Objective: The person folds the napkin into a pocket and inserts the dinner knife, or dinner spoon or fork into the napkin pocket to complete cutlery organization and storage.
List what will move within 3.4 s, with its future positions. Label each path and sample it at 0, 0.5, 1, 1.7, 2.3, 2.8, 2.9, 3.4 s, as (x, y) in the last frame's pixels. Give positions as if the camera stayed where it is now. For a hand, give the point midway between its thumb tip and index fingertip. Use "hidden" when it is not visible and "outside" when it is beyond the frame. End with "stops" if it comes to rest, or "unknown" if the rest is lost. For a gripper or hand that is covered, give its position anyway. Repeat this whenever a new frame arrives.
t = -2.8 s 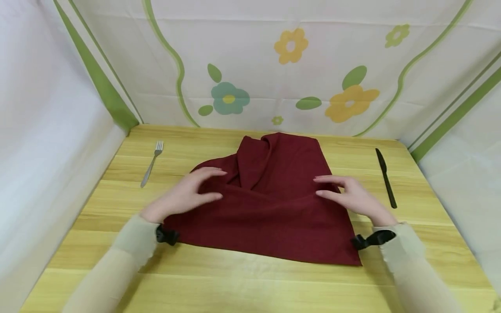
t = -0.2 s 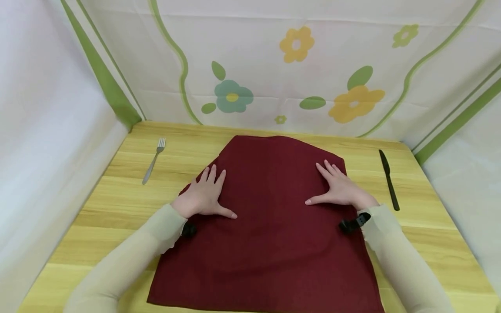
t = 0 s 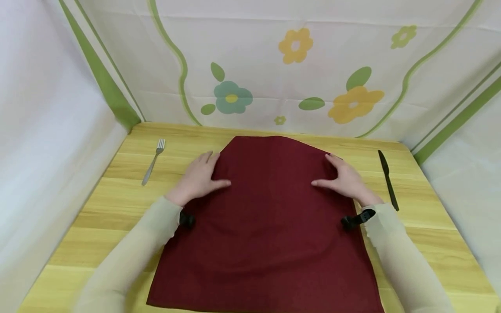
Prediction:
left hand: (223, 167) (218, 162) (204, 147) (223, 166) (194, 145) (209, 141) (213, 142) (221, 143)
right hand: (322, 169) (341, 160) (343, 153) (336, 156) (341, 156) (338, 151) (337, 151) (338, 142)

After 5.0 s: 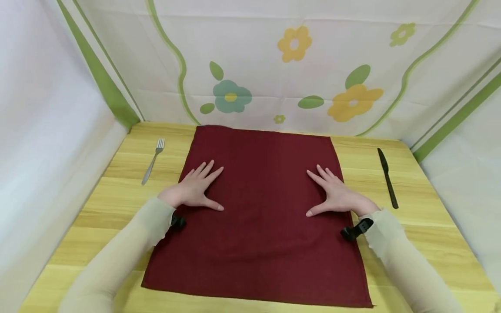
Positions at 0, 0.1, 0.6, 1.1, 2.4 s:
left hand: (222, 188) (223, 192) (221, 192) (219, 168) (201, 131)
right hand: (310, 191) (312, 195) (320, 206) (320, 179) (335, 142)

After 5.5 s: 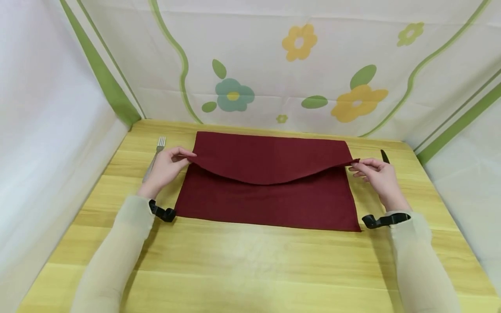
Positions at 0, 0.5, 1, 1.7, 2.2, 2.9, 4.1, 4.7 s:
left hand: (192, 155) (184, 173) (176, 195) (179, 206) (177, 215) (181, 203) (192, 144) (192, 137)
right hand: (356, 163) (367, 180) (367, 204) (360, 212) (358, 224) (356, 214) (344, 157) (344, 152)

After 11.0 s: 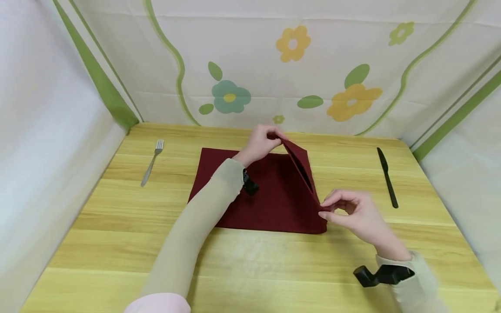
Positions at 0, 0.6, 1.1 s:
dark red cloth napkin: (266, 189) (258, 188) (250, 185)
left hand: (286, 139) (261, 135) (246, 135)
right hand: (324, 214) (294, 213) (255, 223)

